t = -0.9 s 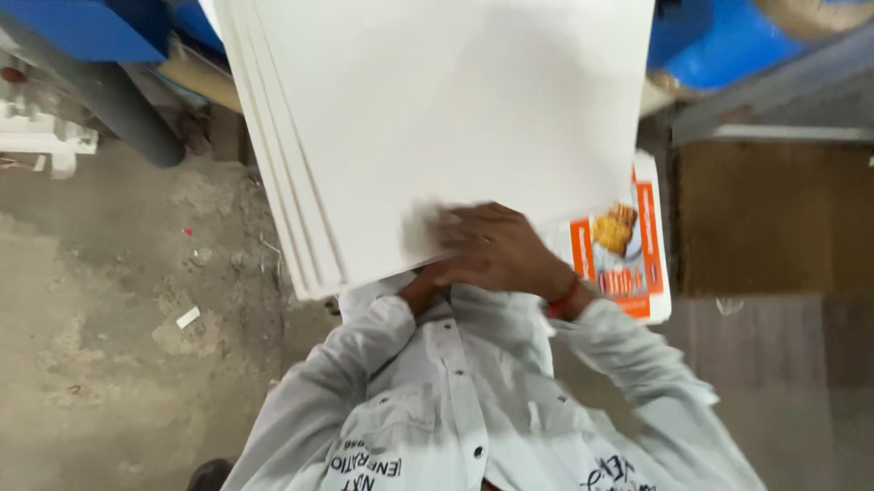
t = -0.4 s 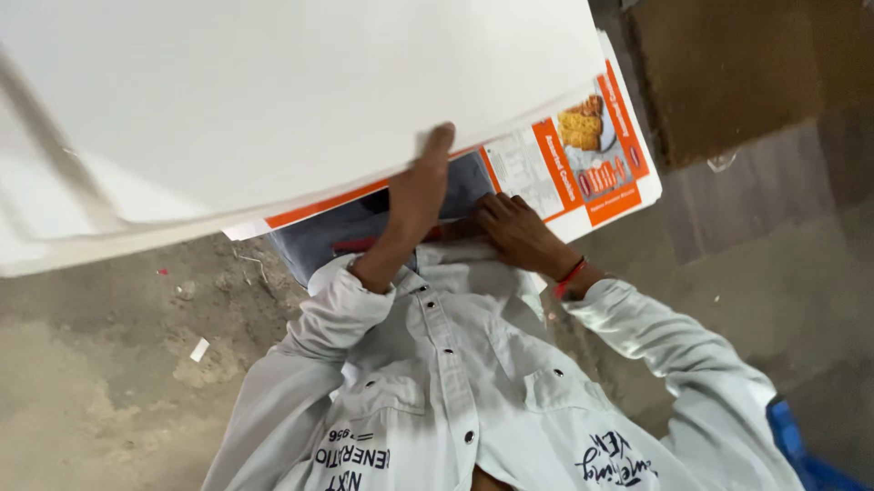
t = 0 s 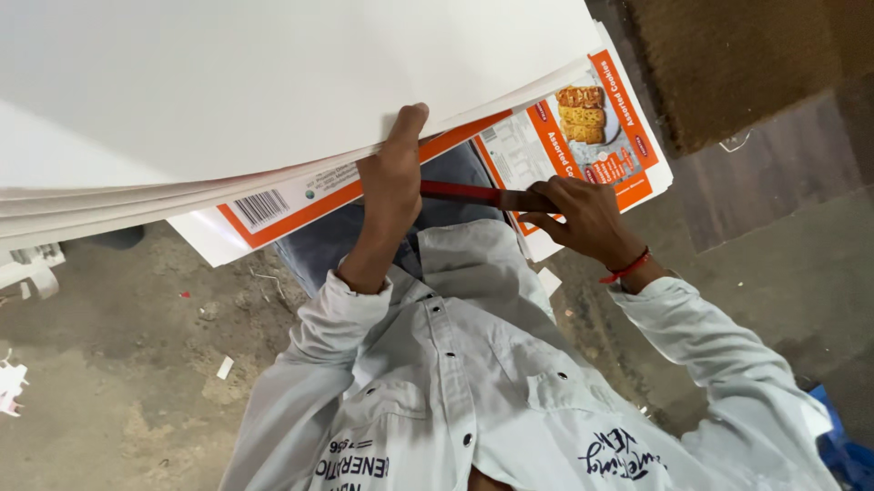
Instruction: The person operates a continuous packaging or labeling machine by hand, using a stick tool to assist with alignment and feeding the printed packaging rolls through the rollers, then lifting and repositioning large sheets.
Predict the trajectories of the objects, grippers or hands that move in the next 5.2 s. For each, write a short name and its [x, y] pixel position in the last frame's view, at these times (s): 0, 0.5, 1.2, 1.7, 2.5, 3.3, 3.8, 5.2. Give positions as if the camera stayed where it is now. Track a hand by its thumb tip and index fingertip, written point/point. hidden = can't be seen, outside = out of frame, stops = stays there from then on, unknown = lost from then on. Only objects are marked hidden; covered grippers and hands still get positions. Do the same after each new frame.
stack of large printed cookie packaging sheets: [280, 82] [267, 75] [244, 58] [268, 80] [439, 68] [394, 5] [322, 63] [301, 60]
red stick tool with brown handle: [478, 195] [498, 153] hidden hidden [399, 237] stops
left hand: [419, 111]/[421, 120] [417, 120]/[419, 120] [392, 177]/[400, 160] [346, 209]/[351, 191] [494, 171]/[495, 148] [207, 118]/[207, 128] [197, 130]/[194, 118] [183, 200]/[88, 162]
right hand: [534, 220]/[543, 197] [554, 183]/[570, 164] [591, 30]/[603, 4] unknown

